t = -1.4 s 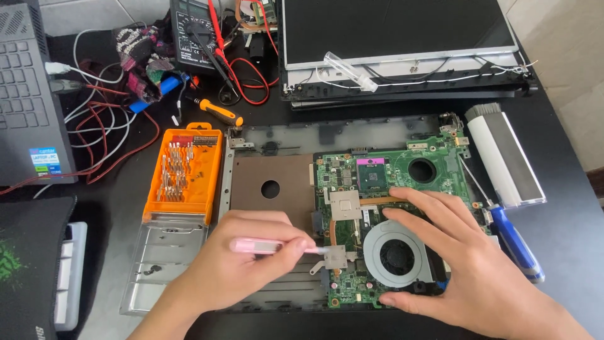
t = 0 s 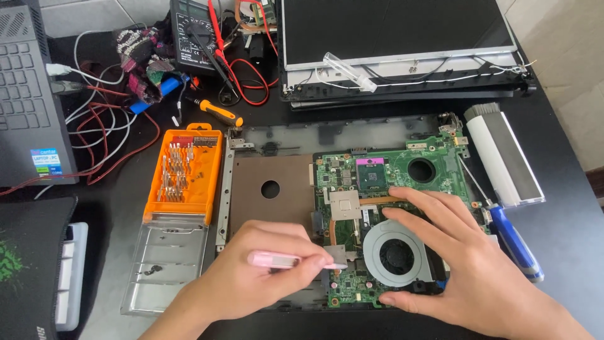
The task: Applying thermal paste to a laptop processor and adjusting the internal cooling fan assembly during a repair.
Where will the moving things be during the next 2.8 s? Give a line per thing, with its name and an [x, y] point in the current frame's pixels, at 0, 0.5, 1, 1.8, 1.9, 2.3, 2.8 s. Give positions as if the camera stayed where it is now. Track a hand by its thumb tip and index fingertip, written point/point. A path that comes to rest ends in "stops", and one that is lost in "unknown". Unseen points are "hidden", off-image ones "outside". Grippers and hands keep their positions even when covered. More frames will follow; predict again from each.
pink pen-shaped applicator tool: [294, 262] [293, 260] [292, 260] [289, 267] [282, 255] [283, 251] [287, 251]
left hand: [322, 261]/[335, 265] [321, 260]/[335, 264] [318, 259]/[331, 263] [319, 267]/[326, 276] [313, 257]/[326, 257] [312, 250]/[327, 252] [315, 247]/[327, 250]
right hand: [382, 295]/[382, 211] [382, 296]/[381, 212] [382, 296]/[381, 212] [382, 296]/[379, 211] [382, 296]/[381, 209] [381, 297]/[396, 179] [382, 298]/[395, 183]

